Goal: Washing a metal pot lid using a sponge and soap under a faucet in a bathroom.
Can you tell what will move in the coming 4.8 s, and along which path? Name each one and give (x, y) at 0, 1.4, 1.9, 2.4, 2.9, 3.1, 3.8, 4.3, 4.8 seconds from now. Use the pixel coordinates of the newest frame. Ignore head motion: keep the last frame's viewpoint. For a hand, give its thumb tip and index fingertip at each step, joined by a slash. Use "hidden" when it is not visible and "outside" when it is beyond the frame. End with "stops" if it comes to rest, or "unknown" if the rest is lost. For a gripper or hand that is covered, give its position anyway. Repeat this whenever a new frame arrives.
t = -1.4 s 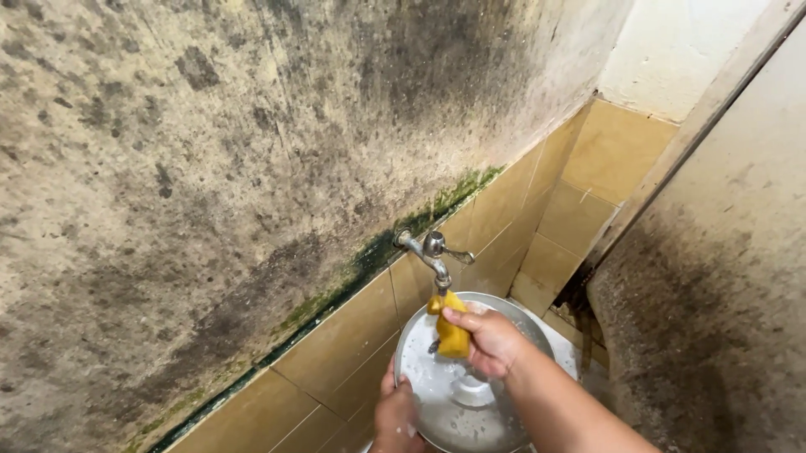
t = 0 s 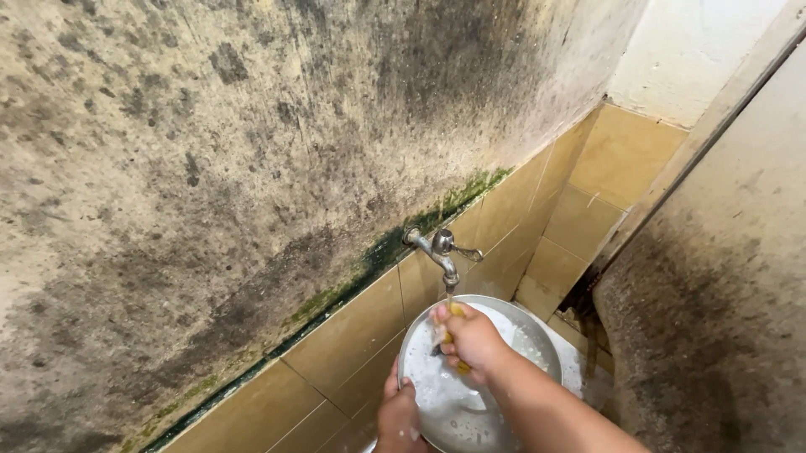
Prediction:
round metal pot lid: (476, 381) (478, 377) (483, 379) (484, 379) (484, 378) (485, 379) (473, 374) (459, 370) (421, 345)
yellow sponge: (457, 337) (452, 322) (425, 318) (444, 312) (454, 323) (448, 325) (489, 384) (523, 400) (541, 422)
steel wool scourer: (436, 350) hidden hidden (458, 349) (441, 347) (443, 347) (447, 345) (491, 349) (513, 367)
left hand: (408, 377)/(405, 353) (409, 373)/(406, 348) (415, 375)/(411, 353) (415, 374)/(410, 351) (414, 373)/(412, 349) (414, 375)/(412, 352) (406, 373)/(403, 348) (423, 354)/(411, 325) (392, 368)/(405, 321)
right hand: (439, 308)/(433, 317) (464, 322)/(449, 290) (422, 324)/(432, 283) (440, 318)/(454, 297) (456, 292)/(436, 307) (448, 296)/(443, 314) (473, 368)/(456, 361) (505, 378)/(490, 362) (521, 390)/(514, 385)

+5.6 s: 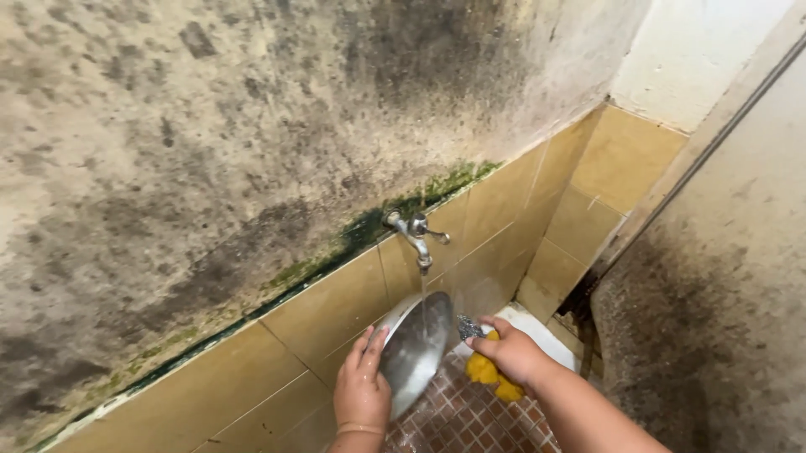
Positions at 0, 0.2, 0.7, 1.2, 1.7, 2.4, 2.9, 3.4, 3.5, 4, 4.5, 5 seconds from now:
round metal pot lid: (414, 355) (415, 356) (455, 351) (430, 368) (417, 379) (438, 377) (436, 376) (432, 374) (433, 375) (427, 367) (431, 374) (435, 374)
yellow sponge: (492, 371) (499, 366) (542, 356) (424, 386) (433, 409) (452, 409) (449, 406) (447, 404) (448, 404) (439, 392) (427, 328) (439, 322)
steel wool scourer: (470, 328) (485, 322) (519, 313) (418, 362) (412, 314) (435, 315) (425, 308) (411, 298) (411, 303) hidden hidden hidden
left hand: (370, 373)/(384, 329) (364, 368)/(361, 331) (391, 366)/(390, 351) (364, 381)/(360, 364) (348, 396)/(343, 378) (374, 386)/(368, 369) (370, 385)/(365, 367) (367, 384)/(362, 367) (366, 382)/(363, 364) (364, 378)/(359, 359) (364, 385)/(359, 366) (371, 382)/(365, 363)
right hand: (470, 341)/(478, 324) (484, 334)/(483, 330) (519, 329)/(526, 317) (406, 391)/(420, 339) (399, 318)/(404, 306) (440, 286)/(422, 292) (438, 274)/(417, 279) (418, 300)/(410, 287) (418, 320)/(405, 292) (417, 358)/(440, 344) (417, 317)/(409, 313) (433, 307)/(428, 310)

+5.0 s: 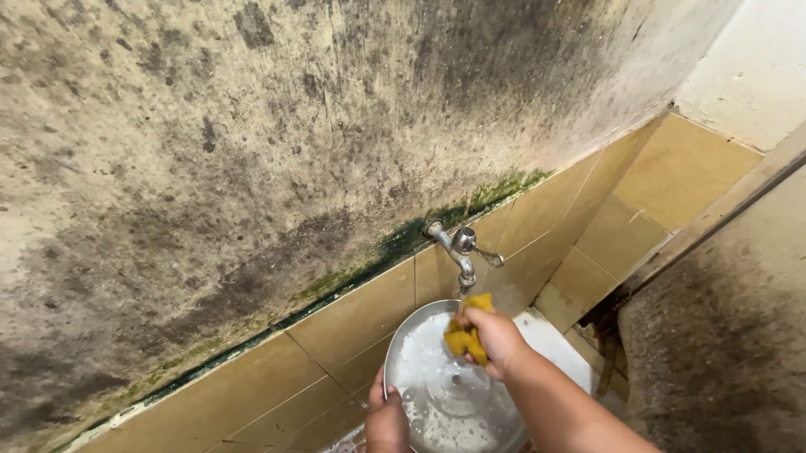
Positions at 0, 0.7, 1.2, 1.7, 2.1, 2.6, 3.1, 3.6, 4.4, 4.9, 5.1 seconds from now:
round metal pot lid: (458, 380) (463, 381) (490, 367) (466, 352) (468, 367) (496, 369) (450, 373) (432, 384) (493, 363) (473, 361) (465, 348)
yellow sponge: (469, 330) (452, 326) (608, 448) (549, 406) (572, 404) (598, 430) (510, 403) (518, 427) (595, 449) (554, 407) (554, 406)
left hand: (392, 385)/(386, 365) (397, 384)/(392, 362) (421, 367)/(420, 350) (399, 355)/(406, 362) (395, 365)/(392, 363) (419, 340)/(422, 343) (418, 356)/(409, 365) (373, 352)/(368, 337) (401, 361)/(403, 352) (406, 376)/(408, 365) (399, 376)/(386, 352)
right hand: (463, 314)/(457, 316) (438, 306)/(442, 309) (578, 439)/(545, 400) (509, 356)/(519, 371) (536, 351)/(538, 380) (579, 370)/(573, 405) (479, 379)/(480, 334) (486, 370)/(486, 384) (581, 382)/(572, 414) (524, 424)/(528, 390) (528, 422)/(523, 390)

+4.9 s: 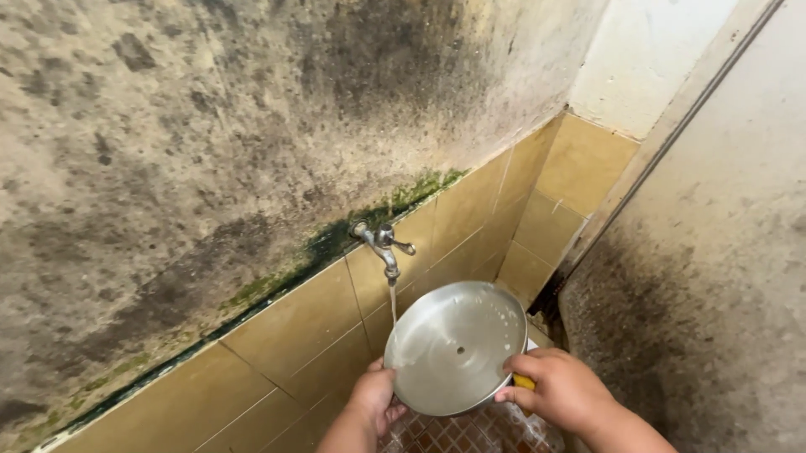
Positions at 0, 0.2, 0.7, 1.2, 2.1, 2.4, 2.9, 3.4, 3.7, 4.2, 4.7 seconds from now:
round metal pot lid: (457, 349) (449, 336) (428, 361) (423, 393) (448, 344) (439, 359) (443, 385) (449, 340) (431, 376) (442, 356) (454, 347)
yellow sponge: (526, 383) (527, 383) (537, 415) outside (514, 419) (508, 428) (532, 425) (508, 402) (515, 398) (526, 391) (536, 385)
left hand: (397, 366)/(399, 357) (390, 364)/(378, 344) (391, 373)/(367, 333) (374, 381)/(362, 368) (389, 384)/(370, 352) (384, 381)/(370, 346) (380, 392)/(391, 396) (422, 359)/(388, 333) (475, 367)/(454, 324) (456, 345)/(446, 301) (457, 348)/(450, 313)
right hand: (500, 398)/(504, 370) (504, 398)/(501, 370) (516, 422)/(519, 395) outside/(472, 411) (505, 428)/(491, 405) (497, 438)/(487, 403) (491, 419)/(496, 397) (493, 416)/(495, 392) outside/(493, 444) (500, 435)/(496, 422) (526, 399)/(519, 382)

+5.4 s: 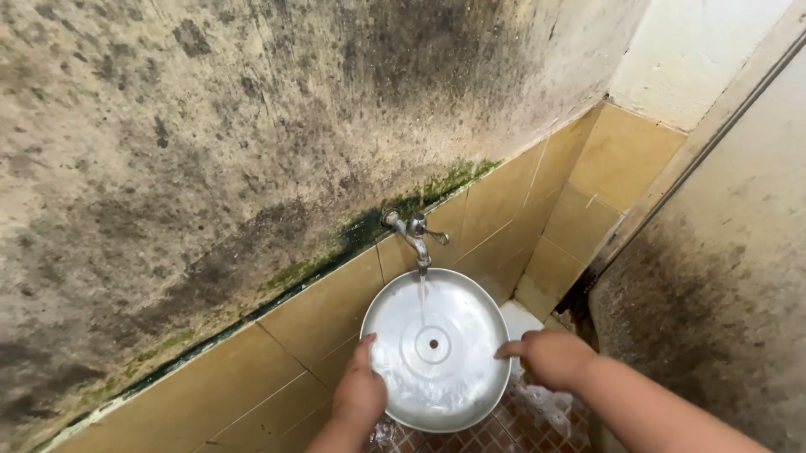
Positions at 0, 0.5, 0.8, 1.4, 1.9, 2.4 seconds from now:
round metal pot lid: (435, 349) (417, 355) (430, 355) (423, 355) (435, 348) (431, 332)
yellow sponge: (519, 349) (507, 338) (500, 331) (507, 337) (526, 341) (520, 337)
left hand: (370, 374)/(372, 335) (353, 379)/(358, 338) (361, 349)/(371, 323) (494, 355)/(477, 315) (462, 322)/(441, 284) (449, 371)/(456, 333)
right hand: (523, 379)/(496, 356) (472, 316)/(471, 302) (479, 314)/(480, 310) (483, 316)/(483, 311) (501, 316)/(505, 314) (498, 311)/(499, 305)

